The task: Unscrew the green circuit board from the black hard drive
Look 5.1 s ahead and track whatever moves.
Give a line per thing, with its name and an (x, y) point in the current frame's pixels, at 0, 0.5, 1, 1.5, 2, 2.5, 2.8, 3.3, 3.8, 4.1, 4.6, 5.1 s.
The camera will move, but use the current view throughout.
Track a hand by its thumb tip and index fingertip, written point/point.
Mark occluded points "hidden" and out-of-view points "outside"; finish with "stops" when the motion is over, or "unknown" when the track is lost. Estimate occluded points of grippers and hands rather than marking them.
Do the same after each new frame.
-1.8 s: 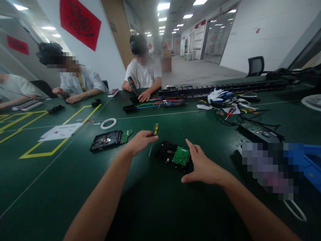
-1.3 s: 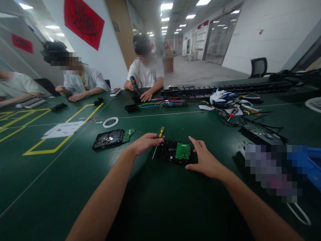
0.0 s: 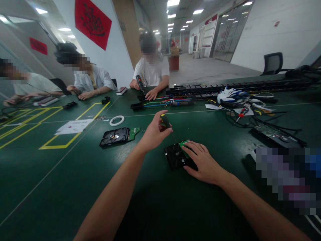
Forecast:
yellow and black screwdriver: (169, 127) (172, 127) (173, 128) stops
left hand: (173, 129)/(168, 111) (175, 128)/(176, 113) (175, 129)/(176, 117) stops

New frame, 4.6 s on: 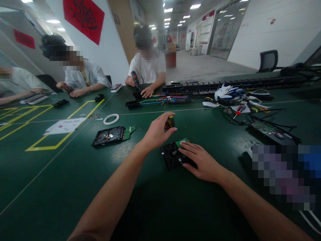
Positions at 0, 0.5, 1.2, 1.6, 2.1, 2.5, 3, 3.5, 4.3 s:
left hand: (175, 128)/(175, 115) (174, 128)/(174, 114) (174, 128)/(175, 115) (177, 126)/(178, 117) (173, 123)/(179, 116) (176, 124)/(179, 117) (176, 124)/(178, 116) (176, 124)/(180, 116) (174, 123)/(182, 116)

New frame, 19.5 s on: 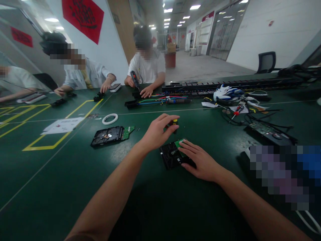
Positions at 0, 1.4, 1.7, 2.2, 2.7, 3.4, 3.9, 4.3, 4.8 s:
left hand: (177, 125)/(180, 118) (175, 126)/(179, 111) (174, 126)/(181, 111) (173, 125)/(179, 111) (173, 125)/(180, 112) (174, 125)/(178, 112) (174, 124)/(178, 116) (175, 125)/(180, 114) (176, 127)/(182, 115)

